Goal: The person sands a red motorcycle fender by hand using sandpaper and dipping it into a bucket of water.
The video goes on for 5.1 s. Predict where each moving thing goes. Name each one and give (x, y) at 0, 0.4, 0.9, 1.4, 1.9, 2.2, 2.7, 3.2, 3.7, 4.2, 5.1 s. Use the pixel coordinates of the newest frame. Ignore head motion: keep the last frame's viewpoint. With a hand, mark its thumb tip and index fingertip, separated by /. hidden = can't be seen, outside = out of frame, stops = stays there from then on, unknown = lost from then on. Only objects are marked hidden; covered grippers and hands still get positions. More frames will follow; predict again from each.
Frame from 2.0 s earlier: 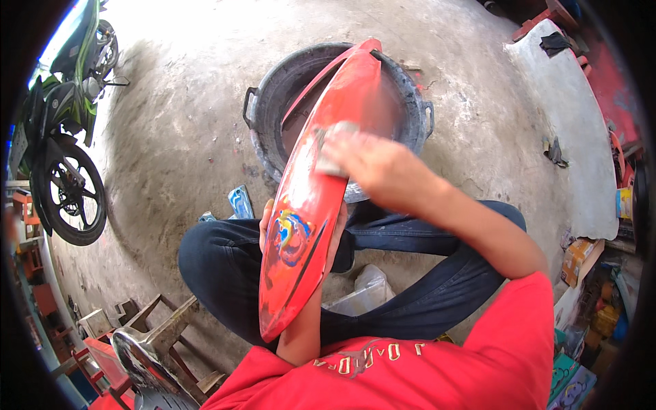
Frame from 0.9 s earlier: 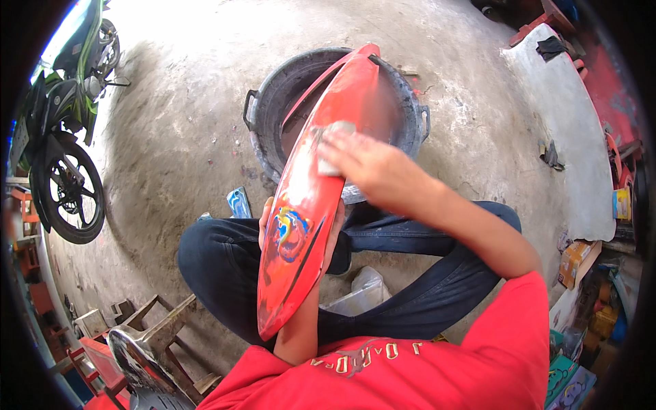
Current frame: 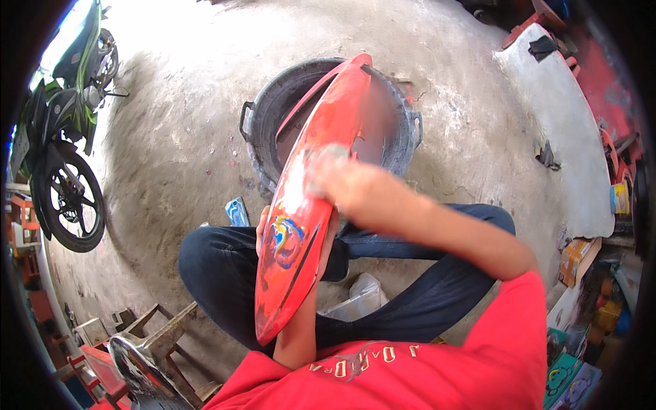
red motorcycle fender: (305, 187) (308, 186) (310, 174) (313, 179) (305, 181) (307, 179) (311, 186) (306, 183) (307, 187) (314, 185) (313, 185)
grey piece of sandpaper: (324, 164) (326, 164) (315, 188) (306, 214) (319, 189) (311, 205) (332, 172) (314, 208) (298, 249) (312, 233) (300, 252)
left hand: (261, 212)/(292, 184) (266, 214)/(296, 190) (265, 219)/(290, 195) (266, 220)/(283, 205) (268, 213)/(296, 190) (274, 209)/(301, 186) (294, 211)/(301, 185) (270, 209)/(298, 186) (278, 206)/(299, 185) (272, 204)/(294, 184) (270, 207)/(293, 185)
right hand: (335, 197)/(317, 173) (338, 190)/(317, 168) (333, 214)/(317, 185) (329, 231)/(311, 206) (330, 235)/(308, 209) (332, 243)/(311, 218) (334, 220)/(317, 194) (336, 241)/(317, 216) (327, 264)/(300, 248) (328, 261)/(308, 238) (329, 259)/(306, 238)

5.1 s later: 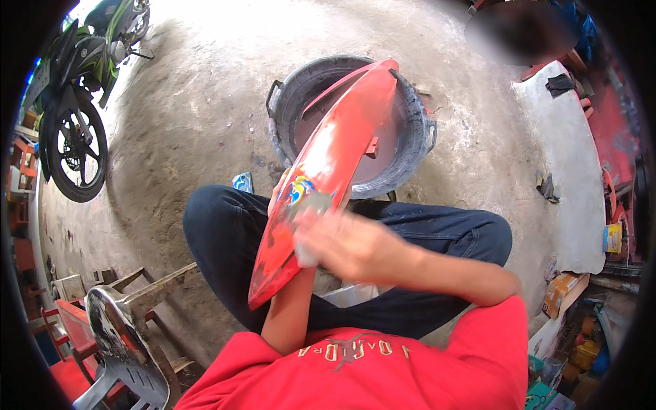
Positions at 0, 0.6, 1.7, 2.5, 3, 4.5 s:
red motorcycle fender: (328, 162) (329, 161) (334, 161) (338, 156) (346, 138) (369, 114)
grey piece of sandpaper: (310, 218) (314, 196) (308, 217) (347, 132) (364, 97) (369, 93)
left hand: (283, 176)/(310, 158) (289, 178)/(312, 163) (309, 184)/(322, 163) (291, 163)/(333, 149) (305, 140)/(341, 127) (349, 135)/(355, 114)
right hand: (336, 230)/(319, 204) (333, 218)/(317, 195) (329, 238)/(306, 216) (385, 111)/(371, 108) (368, 112)/(363, 96) (383, 110)/(367, 98)

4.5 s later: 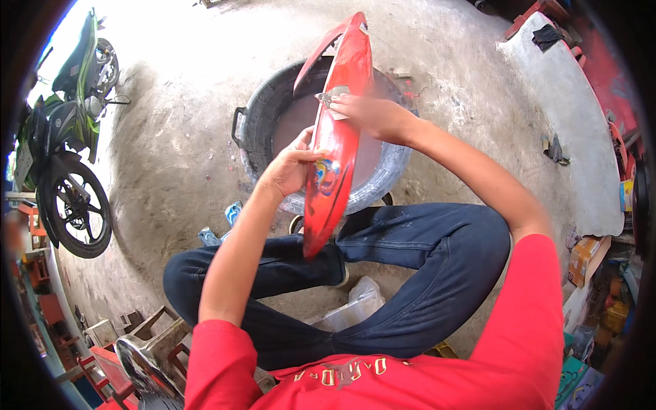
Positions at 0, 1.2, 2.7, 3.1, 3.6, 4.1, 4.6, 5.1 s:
red motorcycle fender: (338, 125) (319, 129) (325, 122) (327, 113) (337, 119) (340, 109) (337, 109) (335, 96)
grey piece of sandpaper: (334, 100) (309, 126) (343, 104) (339, 92) (348, 89) (356, 74) (346, 87) (347, 72)
left hand: (320, 155)/(326, 127) (287, 149)/(286, 154) (290, 152)/(285, 163) (299, 115)/(300, 128) (326, 118)/(318, 131) (320, 113)/(315, 127) (318, 115)/(326, 129) (318, 89)/(327, 110)
right hand: (355, 116)/(334, 107) (333, 136)/(319, 119) (349, 125)/(343, 108) (345, 112)/(336, 96) (347, 107)/(341, 91) (349, 94)/(345, 76) (341, 110)/(336, 90) (344, 88)/(336, 70)

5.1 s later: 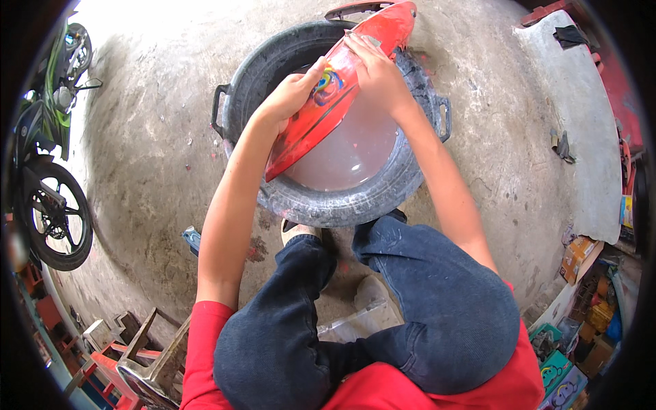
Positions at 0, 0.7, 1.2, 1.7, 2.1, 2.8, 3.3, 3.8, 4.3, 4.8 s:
red motorcycle fender: (345, 72) (350, 65) (350, 71) (356, 62) (347, 43) (328, 110) (327, 104) (333, 109) (328, 96) (322, 98)
grey piece of sandpaper: (362, 42) (345, 76) (337, 103) (362, 67) (332, 52) (305, 142) (309, 136) (322, 143) (318, 110) (309, 112)
left hand: (324, 62)/(333, 88) (304, 121)/(313, 132) (297, 123)/(312, 135) (305, 117)/(314, 125) (292, 125)/(298, 137) (265, 214)/(270, 225) (257, 207)/(263, 217) (270, 187)/(264, 177) (263, 177)/(266, 175) (264, 175)/(269, 180)
right hand: (357, 62)/(347, 38) (354, 91)/(347, 70) (346, 126)/(326, 112) (357, 93)/(344, 74) (358, 79)/(339, 50) (328, 169)/(307, 156) (335, 141)/(318, 120) (332, 144)/(318, 125) (330, 142)/(314, 121) (334, 114)/(320, 99)

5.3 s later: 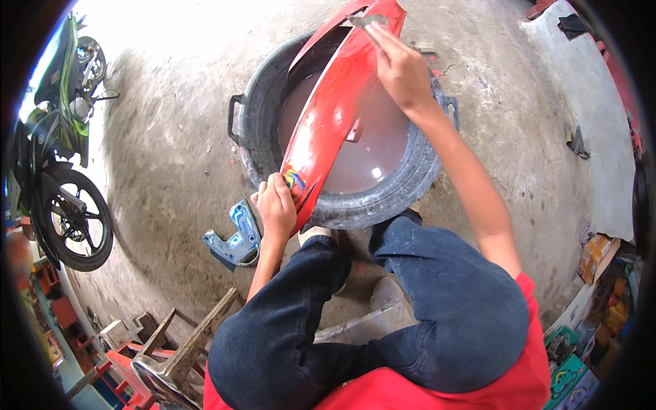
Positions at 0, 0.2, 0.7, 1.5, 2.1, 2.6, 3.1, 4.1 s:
grey piece of sandpaper: (368, 22) (315, 88) (354, 58) (369, 46) (334, 82) (371, 52) (356, 60) (329, 74)
right hand: (372, 58)/(360, 36) (338, 108)/(320, 91) (362, 94)/(345, 81) (371, 82)/(354, 71) (352, 110)/(338, 96) (363, 86)/(350, 73) (361, 93)/(350, 79) (357, 95)/(344, 81)

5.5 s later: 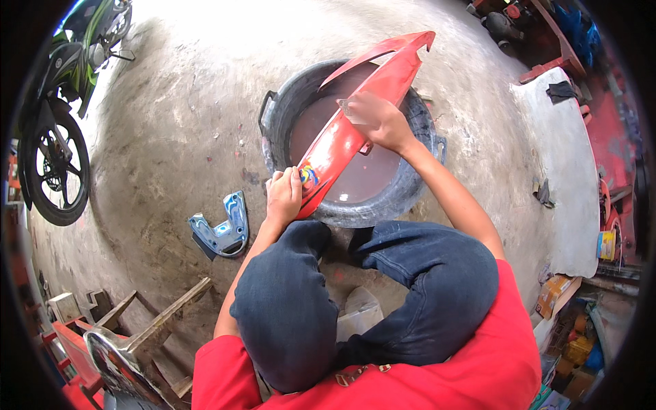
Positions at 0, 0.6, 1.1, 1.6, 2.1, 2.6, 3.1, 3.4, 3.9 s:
grey piece of sandpaper: (348, 107) (339, 114) (369, 96) (373, 110) (377, 90) (386, 89) (379, 94) (345, 109) (390, 75)
left hand: (295, 173)/(297, 177) (291, 181)/(292, 188) stops
right hand: (359, 124)/(351, 107) (352, 125)/(341, 101) (370, 116)/(363, 96) (376, 131)/(367, 114) (377, 110)/(371, 92) (383, 120)/(375, 103) (392, 108)/(384, 89) (358, 134)/(348, 113) (388, 98)/(383, 79)

